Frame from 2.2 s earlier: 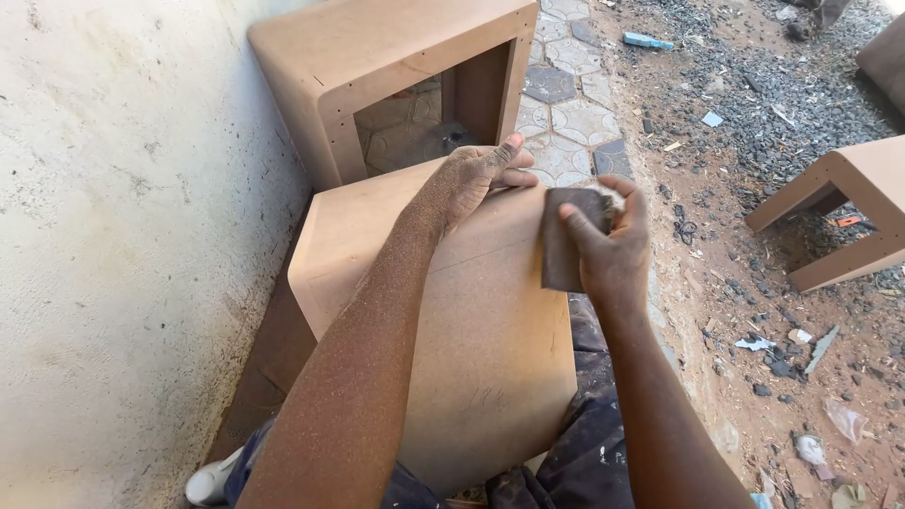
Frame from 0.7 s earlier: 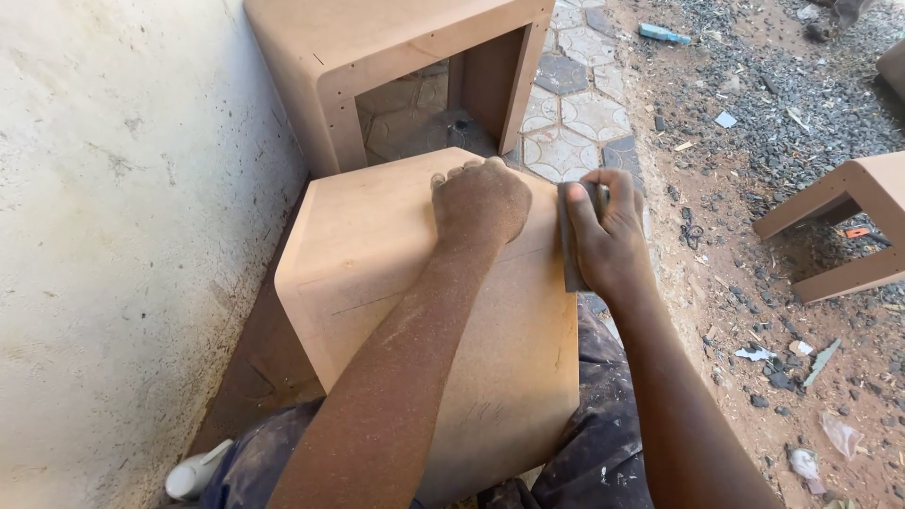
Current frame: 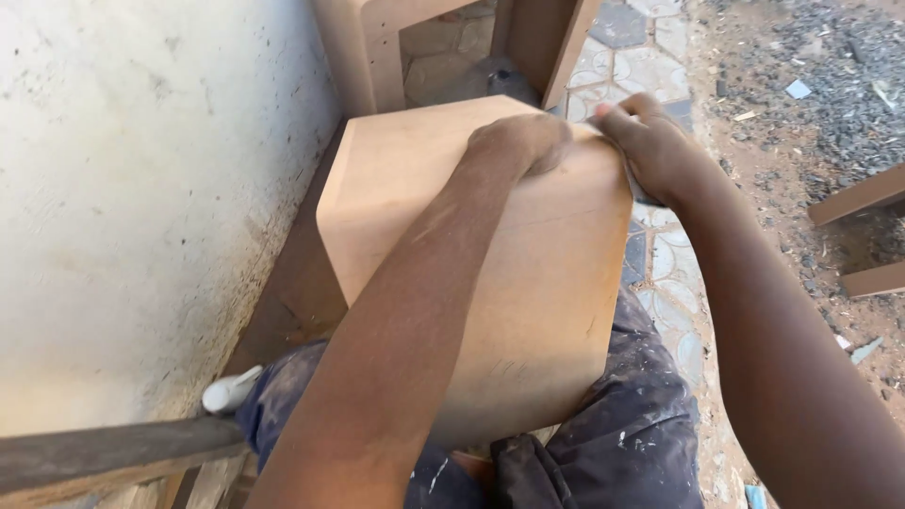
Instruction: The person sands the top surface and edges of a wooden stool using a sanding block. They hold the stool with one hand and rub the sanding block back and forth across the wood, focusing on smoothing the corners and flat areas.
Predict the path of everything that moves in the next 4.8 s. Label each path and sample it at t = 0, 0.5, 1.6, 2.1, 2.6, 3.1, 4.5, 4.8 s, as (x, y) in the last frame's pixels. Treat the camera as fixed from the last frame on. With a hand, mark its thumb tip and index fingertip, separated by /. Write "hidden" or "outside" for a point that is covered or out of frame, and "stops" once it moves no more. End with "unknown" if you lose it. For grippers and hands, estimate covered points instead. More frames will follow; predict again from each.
tan wooden stool: (478, 262) (476, 264) (466, 274) (465, 271) (462, 273) (466, 268) (466, 260) (467, 261)
dark sandpaper sanding block: (632, 163) (599, 145) (577, 147) (581, 152) (588, 251) (596, 190) (615, 213) (592, 130)
left hand: (557, 137)/(537, 144) (556, 171)/(543, 158) (532, 143)/(530, 151) (571, 83)/(543, 126) (572, 77)/(552, 112) (579, 59)/(563, 140) (557, 142)/(533, 151) (528, 125)/(521, 120)
right hand: (605, 112)/(613, 122) (553, 124)/(591, 112) (547, 125)/(566, 124) (565, 136)/(549, 138) (564, 242)/(614, 192) (553, 145)/(563, 158) (600, 166)/(653, 131) (545, 97)/(530, 103)

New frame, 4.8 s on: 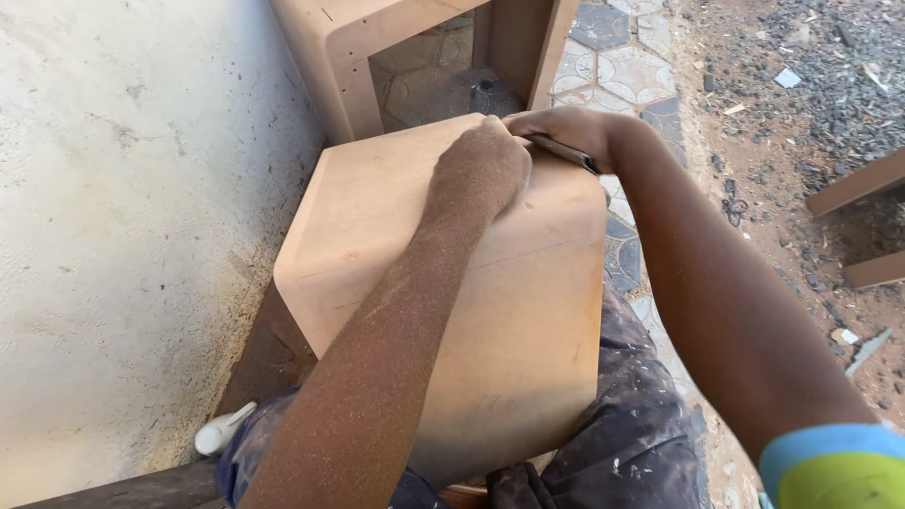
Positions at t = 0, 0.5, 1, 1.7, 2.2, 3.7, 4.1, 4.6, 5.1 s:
tan wooden stool: (445, 290) (448, 300) (455, 310) (443, 322) (436, 320) (444, 299) stops
dark sandpaper sanding block: (563, 150) (550, 183) (560, 150) (584, 325) (599, 339) (563, 247) (578, 224) (579, 249) (588, 208)
left hand: (497, 149)/(491, 143) (499, 133)/(494, 149) (493, 113)/(492, 139) (564, 274)/(582, 207) (541, 289)/(575, 232) (496, 200)/(486, 194) (505, 211)/(488, 191) (524, 227)/(511, 193) (541, 252)/(510, 192)
right hand: (511, 121)/(499, 125) (517, 184)/(553, 141) (535, 130)/(571, 110) (563, 304)/(629, 266) (571, 335)/(611, 307) (563, 257)/(546, 223) (569, 230)/(559, 209) (587, 284)/(562, 211) (583, 229)/(554, 173)

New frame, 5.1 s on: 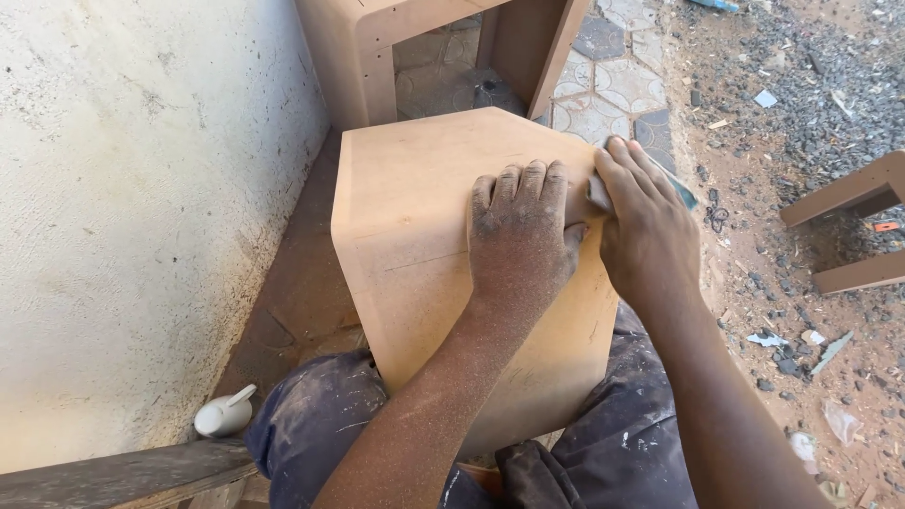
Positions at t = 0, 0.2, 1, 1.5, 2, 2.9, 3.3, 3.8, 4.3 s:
tan wooden stool: (478, 271) (474, 272) (476, 279) (479, 283) (482, 283) (491, 264) (508, 265) (490, 264) (495, 259)
dark sandpaper sanding block: (629, 187) (633, 211) (616, 191) (604, 262) (623, 251) (611, 158) (606, 142) (616, 180) (600, 147)
right hand: (622, 207)/(600, 152) (622, 219)/(607, 176) (623, 199)/(589, 164) (597, 284)/(600, 217) (650, 223)/(635, 197) (580, 131)/(615, 139) (585, 111)/(618, 118) (610, 126)/(628, 137) (559, 119)/(585, 131)

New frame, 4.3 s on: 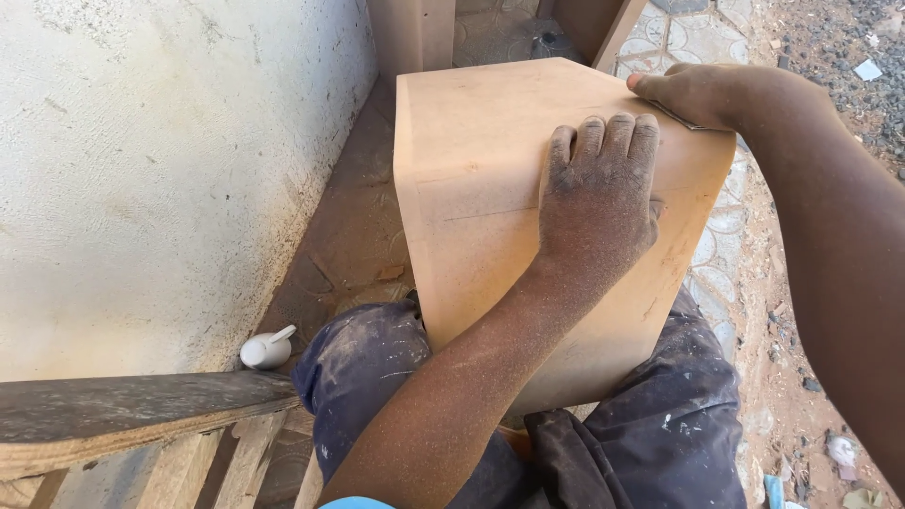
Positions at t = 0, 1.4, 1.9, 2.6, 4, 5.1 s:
dark sandpaper sanding block: (679, 113) (694, 84) (709, 150) (687, 135) (694, 104) (690, 120)
left hand: (651, 195)/(641, 119) (654, 187)/(645, 122) (653, 173)/(633, 130) (661, 179)/(642, 125) (653, 162)/(640, 116) (654, 167)/(643, 121)
right hand: (637, 78)/(662, 94) (669, 68)/(711, 54) (693, 111)/(728, 98) (647, 103)/(676, 107) (667, 104)/(656, 70) (627, 91)/(635, 83)

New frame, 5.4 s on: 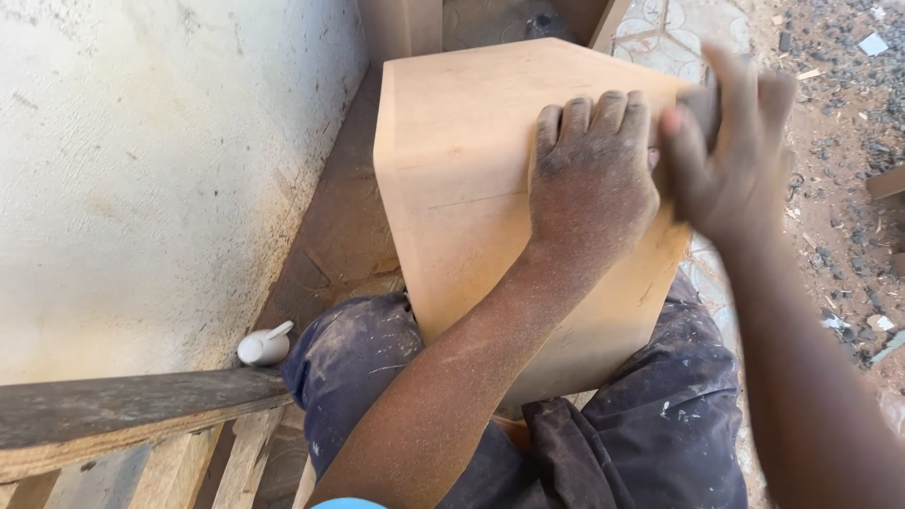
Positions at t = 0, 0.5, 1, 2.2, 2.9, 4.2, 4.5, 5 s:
tan wooden stool: (534, 215) (543, 228) (537, 226) (523, 230) (550, 237) (532, 224) stops
dark sandpaper sanding block: (690, 141) (694, 157) (671, 296) (711, 62) (763, 227) (686, 226) (689, 217) (680, 269)
left hand: (640, 144)/(633, 100) (644, 161)/(630, 101) (645, 248)/(702, 190) (625, 78)/(644, 69) (708, 112)/(696, 116) (683, 96)/(691, 93) (674, 100)/(695, 99) (687, 139)/(677, 86)
right hand: (667, 111)/(709, 46) (689, 117)/(726, 83) (698, 250)/(686, 229) (704, 56)/(690, 30) (737, 205)/(772, 207) (693, 189)/(749, 173) (698, 181)/(730, 180) (675, 245)/(696, 252)

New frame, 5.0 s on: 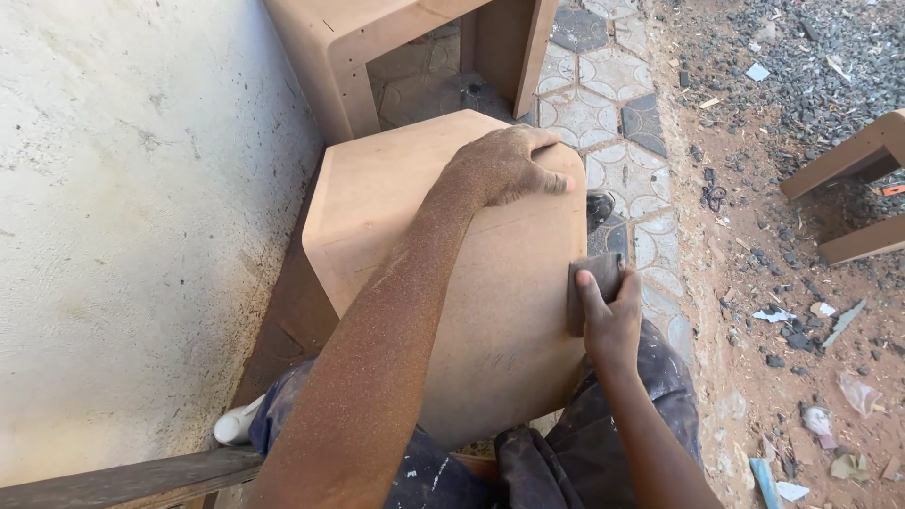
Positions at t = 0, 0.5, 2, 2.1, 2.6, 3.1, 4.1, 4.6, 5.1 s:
dark sandpaper sanding block: (593, 291) (593, 223) (584, 161) (598, 211) (591, 207) (650, 185) (556, 191) (535, 155) (524, 196)
left hand: (563, 183)/(553, 138) (560, 162)/(551, 137) (527, 83)/(531, 117) (538, 107)/(536, 128) (549, 124)/(558, 145) (564, 161)/(561, 151) (515, 69)/(522, 117) (484, 52)/(503, 103) (490, 64)/(507, 111)
right hand: (580, 272)/(607, 274) (575, 194)/(608, 211) (565, 149)/(596, 134) (587, 175)/(618, 170) (568, 173)/(613, 163) (640, 188)/(719, 130) (543, 215)/(559, 158) (495, 140)/(501, 145) (500, 230)/(529, 171)

